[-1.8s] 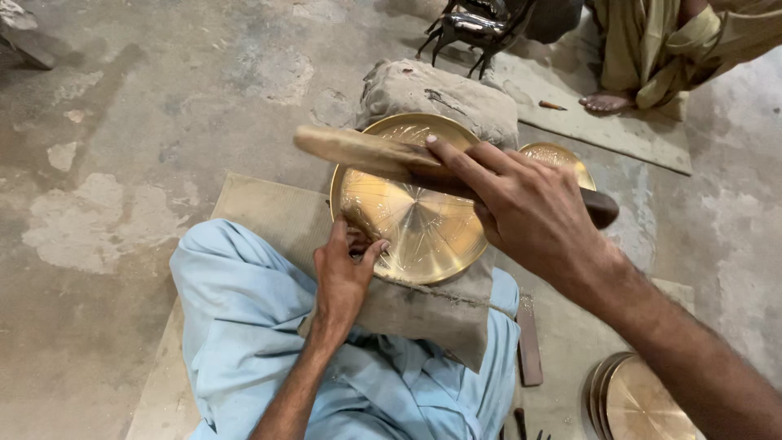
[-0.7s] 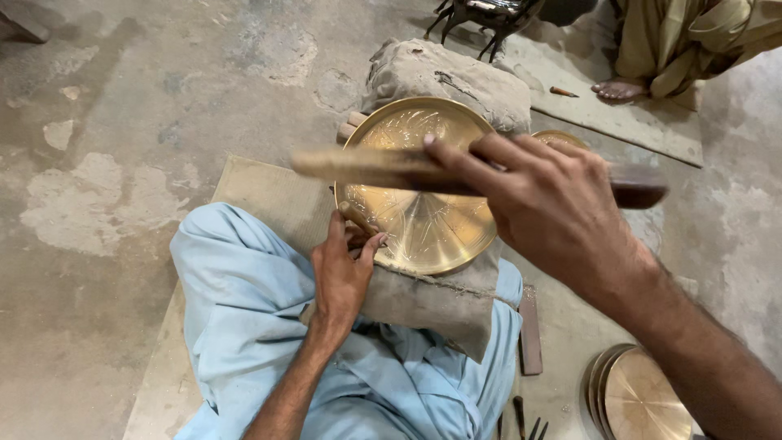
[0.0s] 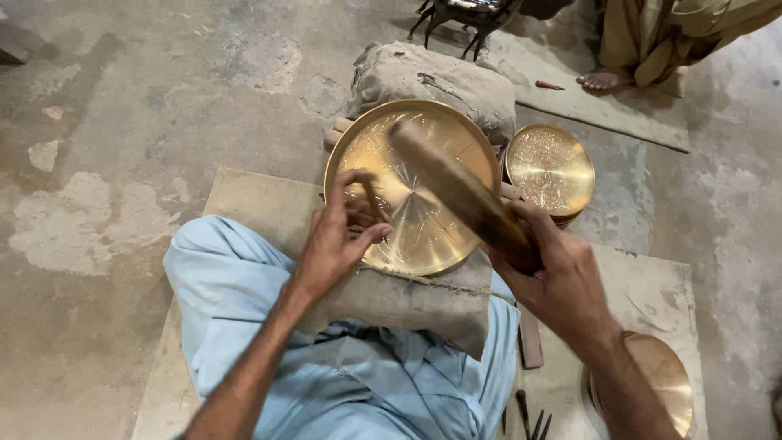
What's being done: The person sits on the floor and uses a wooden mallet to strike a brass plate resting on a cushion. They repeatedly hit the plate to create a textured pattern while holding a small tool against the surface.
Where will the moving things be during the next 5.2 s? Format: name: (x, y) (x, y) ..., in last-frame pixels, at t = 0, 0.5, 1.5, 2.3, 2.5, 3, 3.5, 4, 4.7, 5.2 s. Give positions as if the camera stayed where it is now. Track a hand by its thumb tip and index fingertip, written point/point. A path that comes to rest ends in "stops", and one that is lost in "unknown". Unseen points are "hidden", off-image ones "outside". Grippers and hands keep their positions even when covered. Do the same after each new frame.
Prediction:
long wooden mallet stick: (470, 199) (508, 252) (500, 265) (511, 279) (510, 253) (467, 183) (467, 155) (464, 160) (464, 166) (480, 180)
small engraving chisel: (373, 203) (425, 217) (432, 230) (384, 202) (362, 209) (361, 211) (360, 210) (362, 212) (360, 219) (378, 212)
left hand: (388, 227)/(369, 179) (405, 239)/(428, 206) (409, 229)/(435, 216) (385, 227)/(380, 184) (376, 233)/(353, 198) (380, 229)/(346, 196) (379, 231)/(350, 201) (382, 231)/(354, 205) (380, 234)/(348, 206) (395, 225)/(377, 197)
right hand: (491, 256)/(509, 205) (505, 298)/(528, 251) (514, 313)/(527, 265) (500, 321)/(529, 276) (509, 298)/(524, 259) (482, 215)/(464, 159) (465, 158)/(432, 128) (469, 169)/(436, 134) (463, 175)/(432, 144) (487, 183)/(455, 151)

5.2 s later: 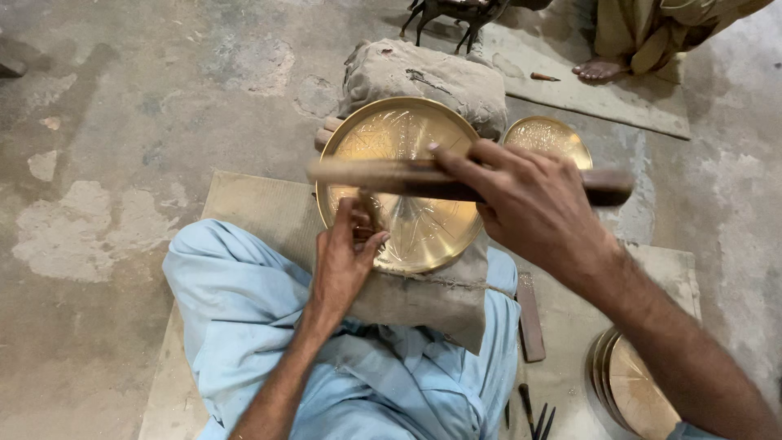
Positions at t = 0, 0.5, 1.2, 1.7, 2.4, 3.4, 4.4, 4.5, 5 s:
long wooden mallet stick: (470, 181) (505, 242) (501, 274) (509, 241) (503, 211) (513, 208) (497, 275) (502, 275) (481, 226)
small engraving chisel: (371, 215) (432, 234) (433, 242) (421, 222) (370, 206) (397, 212) (419, 228) (383, 212) (355, 230)
left hand: (388, 227)/(370, 200) (405, 241)/(434, 222) (403, 239)/(430, 231) (398, 242)/(421, 207) (382, 230)/(362, 196) (394, 235)/(398, 194) (397, 237)/(426, 218) (383, 233)/(386, 191) (377, 237)/(345, 211)
right hand: (478, 183)/(444, 152) (515, 287)/(527, 235) (509, 315)/(526, 273) (529, 282)/(535, 231) (517, 234)/(498, 182) (533, 222)/(498, 177) (511, 317)/(518, 267) (513, 316)/(521, 263) (504, 257)/(496, 201)

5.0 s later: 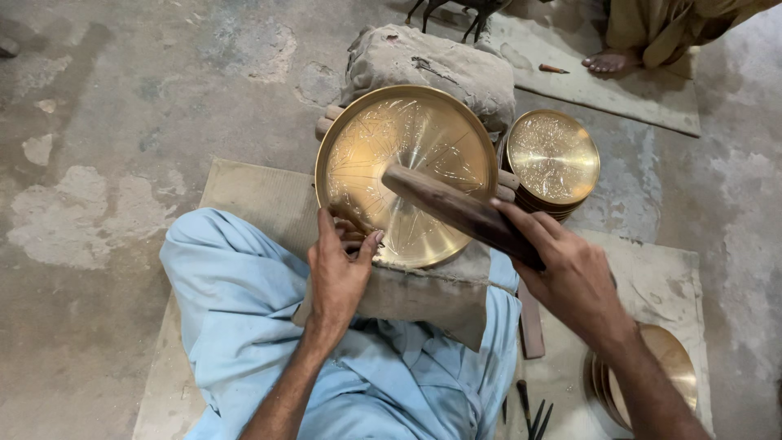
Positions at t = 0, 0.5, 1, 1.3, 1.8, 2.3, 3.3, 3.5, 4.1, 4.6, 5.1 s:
long wooden mallet stick: (486, 225) (433, 175) (432, 164) (419, 158) (447, 145) (454, 149) (461, 163) (487, 168) (504, 197) (510, 270) (518, 302)
small engraving chisel: (356, 225) (358, 224) (354, 228) (359, 224) (367, 215) (369, 216) (367, 224) (365, 225) (428, 216) (439, 239) (443, 248)
left hand: (379, 233)/(346, 206) (377, 234)/(344, 218) (379, 236)/(348, 220) (381, 233)/(350, 210) (386, 235)/(357, 204) (390, 237)/(360, 207) (392, 242)/(358, 214) (393, 243)/(359, 219) (408, 245)/(428, 204) (415, 253)/(445, 222) (415, 255)/(446, 235)
right hand: (509, 257)/(503, 199) (459, 198)/(426, 146) (420, 175)/(388, 134) (434, 159)/(394, 124) (463, 154)/(429, 113) (467, 155)/(434, 118) (461, 165)/(422, 135) (465, 177)/(426, 149) (515, 240)/(541, 199) (525, 317)/(535, 266) (520, 332)/(544, 290)

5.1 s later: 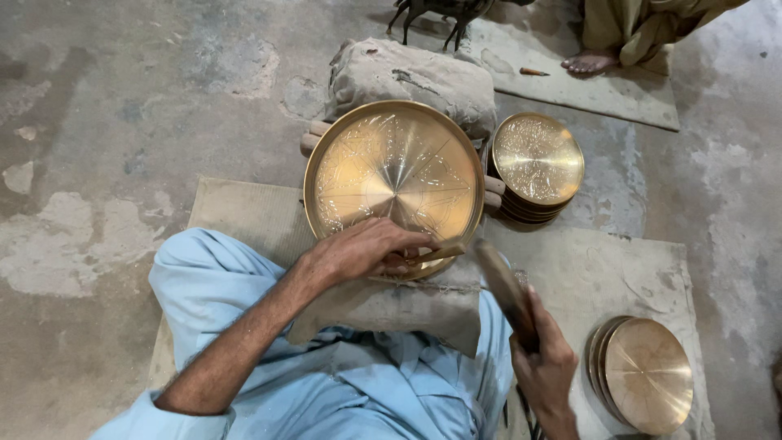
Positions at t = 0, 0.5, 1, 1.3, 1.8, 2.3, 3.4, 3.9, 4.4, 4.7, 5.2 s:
long wooden mallet stick: (511, 303) (519, 284) (508, 286) (517, 297) (504, 316) (527, 302) (544, 185) (509, 208) (500, 197) (519, 220) (516, 236)
small engraving chisel: (434, 254) (378, 208) (438, 246) (440, 257) (439, 267) (366, 194) (379, 206) (393, 209) (393, 209) (397, 211) (412, 216)
left hand: (406, 262)/(436, 241) (377, 242)/(377, 195) (409, 262)/(439, 237) (411, 266)/(440, 250) (410, 272)/(441, 256) (366, 226)/(365, 184) (386, 237)/(377, 193) (397, 238)/(397, 195) (399, 238)/(396, 194) (396, 238)/(397, 193) (400, 246)/(410, 203)
right hand: (515, 333)/(536, 290) (497, 324)/(523, 281) (500, 326)/(527, 280) (505, 333)/(534, 290) (506, 354)/(529, 311) (494, 326)/(515, 312) (497, 223)/(522, 197) (489, 257)/(508, 218) (525, 243)/(518, 179) (533, 245)/(508, 190) (532, 268)/(521, 211)

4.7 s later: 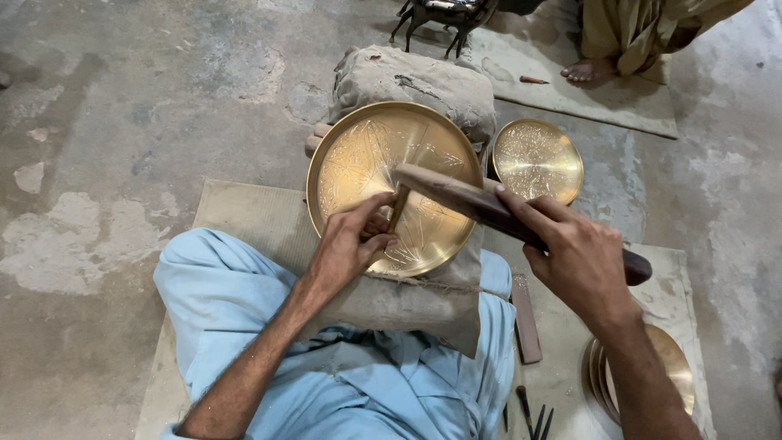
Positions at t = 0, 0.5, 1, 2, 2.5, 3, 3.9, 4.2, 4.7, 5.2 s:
long wooden mallet stick: (516, 220) (512, 237) (510, 240) (523, 281) (504, 314) (510, 301) (519, 218) (516, 210) (520, 260) (516, 260)
small engraving chisel: (397, 213) (411, 217) (419, 227) (425, 247) (424, 255) (401, 211) (400, 214) (403, 214) (417, 223) (415, 226)
left hand: (396, 239)/(397, 195) (399, 246)/(410, 204) (398, 251)/(419, 214) (399, 245)/(424, 230) (403, 257)/(432, 242) (390, 241)/(401, 194) (394, 241)/(400, 198) (395, 239)/(404, 199) (401, 248)/(417, 210) (396, 251)/(416, 214)
right hand: (529, 245)/(504, 191) (529, 268)/(517, 211) (518, 282)/(529, 224) (501, 318)/(540, 270) (494, 343)/(514, 293) (501, 347)/(529, 287) (538, 256)/(526, 194) (524, 260)/(533, 195) (525, 295)/(525, 249) (532, 297)/(532, 244)

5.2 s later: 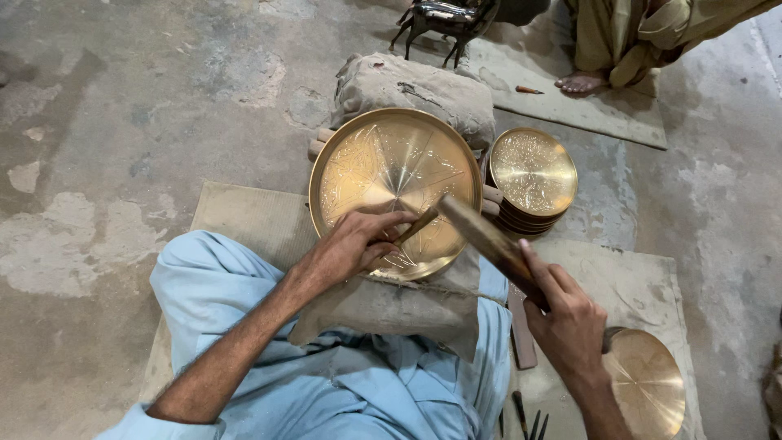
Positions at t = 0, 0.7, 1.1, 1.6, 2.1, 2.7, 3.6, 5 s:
long wooden mallet stick: (513, 263) (492, 306) (506, 287) (500, 271) (514, 228) (474, 176) (485, 182) (513, 219)
small engraving chisel: (415, 227) (425, 247) (423, 242) (422, 240) (397, 216) (362, 212) (354, 217) (402, 220)
left hand: (396, 252)/(416, 216) (400, 251)/(426, 236) (395, 247)/(422, 229) (392, 245)/(421, 224) (389, 240)/(396, 199) (373, 233)/(355, 200) (375, 236)/(349, 213) (397, 244)/(403, 202)
right hand: (529, 299)/(529, 247) (498, 340)/(512, 297) (512, 329)/(526, 279) (511, 305)/(522, 257) (519, 247)/(509, 202) (481, 202)/(452, 146) (479, 186)/(441, 163) (528, 238)/(503, 190)

